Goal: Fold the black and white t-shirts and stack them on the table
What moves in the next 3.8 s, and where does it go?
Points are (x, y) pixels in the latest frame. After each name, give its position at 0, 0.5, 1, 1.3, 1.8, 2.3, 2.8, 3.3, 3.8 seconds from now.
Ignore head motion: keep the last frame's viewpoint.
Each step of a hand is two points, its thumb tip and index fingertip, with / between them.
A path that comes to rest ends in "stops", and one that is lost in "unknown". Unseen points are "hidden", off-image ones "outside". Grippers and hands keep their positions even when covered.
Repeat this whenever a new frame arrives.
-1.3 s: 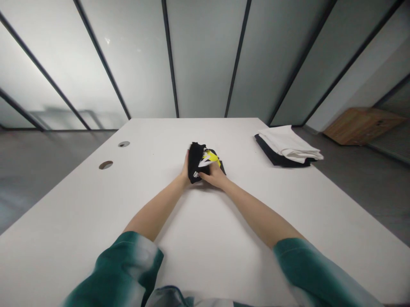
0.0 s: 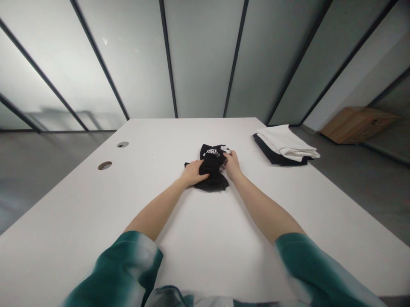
black t-shirt with white and yellow print: (211, 167) (204, 162) (207, 167) (206, 167) (202, 168) (218, 165) (217, 164) (208, 157) (208, 159)
left hand: (208, 174)/(206, 162) (203, 163)/(205, 160) (187, 153)/(186, 153) (208, 174)/(204, 164) (193, 156)/(191, 159) (204, 174)/(209, 170) (214, 180)/(215, 172) (167, 150)/(168, 149) (175, 156)/(177, 153)
right hand: (225, 153)/(226, 153) (207, 165)/(209, 161) (230, 150)/(228, 153) (212, 160)/(215, 164) (206, 164)/(209, 168) (251, 148)/(247, 145) (234, 155)/(234, 148) (235, 156)/(242, 145) (249, 157)/(250, 152)

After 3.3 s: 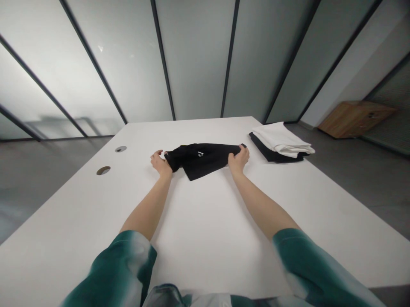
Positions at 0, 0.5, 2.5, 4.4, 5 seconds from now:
black t-shirt with white and yellow print: (204, 158) (204, 160) hidden (107, 179) (107, 179)
white t-shirt: (282, 139) (282, 139) (276, 137) (209, 152) (209, 159)
left hand: (164, 153)/(165, 151) (172, 158)/(174, 155) unknown
right hand: (231, 155)/(238, 144) (245, 156)/(246, 151) (293, 140)/(289, 140) (222, 164)/(219, 159) (212, 166)/(210, 163)

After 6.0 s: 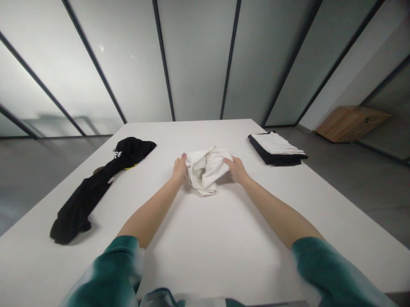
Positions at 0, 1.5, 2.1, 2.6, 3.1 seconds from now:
white t-shirt: (207, 169) (210, 159) (201, 168) (206, 166) (225, 153)
left hand: (187, 153)/(188, 157) (141, 154)/(147, 157) (146, 154)/(142, 157) (140, 153)/(136, 153) (221, 146)/(209, 128)

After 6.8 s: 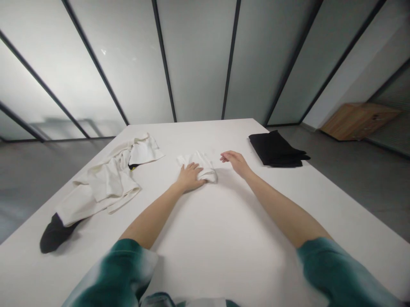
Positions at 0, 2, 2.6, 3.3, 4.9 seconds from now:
right hand: (222, 155)/(221, 158) (219, 170)/(216, 171) (207, 177)/(208, 172) unknown

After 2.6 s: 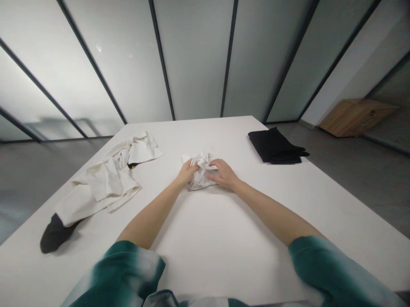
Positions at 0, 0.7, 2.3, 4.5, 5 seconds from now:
white t-shirt: (201, 171) (203, 165) (200, 167) hidden (129, 162)
left hand: (200, 164)/(201, 164) (157, 151)/(154, 151) unknown

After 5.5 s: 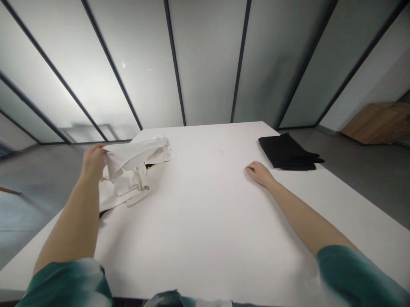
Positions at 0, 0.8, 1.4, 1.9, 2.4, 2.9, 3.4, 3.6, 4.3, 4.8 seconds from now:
white t-shirt: (133, 154) (125, 174) stops
plain black garment: (287, 150) (287, 150) (288, 135) (203, 156) (207, 160) (211, 164) (208, 165) (206, 169) stops
left hand: (105, 151)/(111, 149) (202, 174)/(202, 175) (202, 176)/(202, 178) (201, 172)/(192, 158) (196, 168)/(195, 169) (208, 170)/(210, 172) (163, 160)/(159, 156) (180, 161)/(180, 164) (179, 158)/(182, 161) (184, 159)/(181, 159)
right hand: (247, 168)/(245, 171) (271, 161)/(275, 153) (288, 134)/(291, 133) (237, 151)/(235, 153) (226, 173)/(225, 170) (217, 177)/(218, 175) (263, 151)/(259, 150) (251, 157)/(250, 161) (252, 152)/(247, 159) (235, 166)/(235, 164)

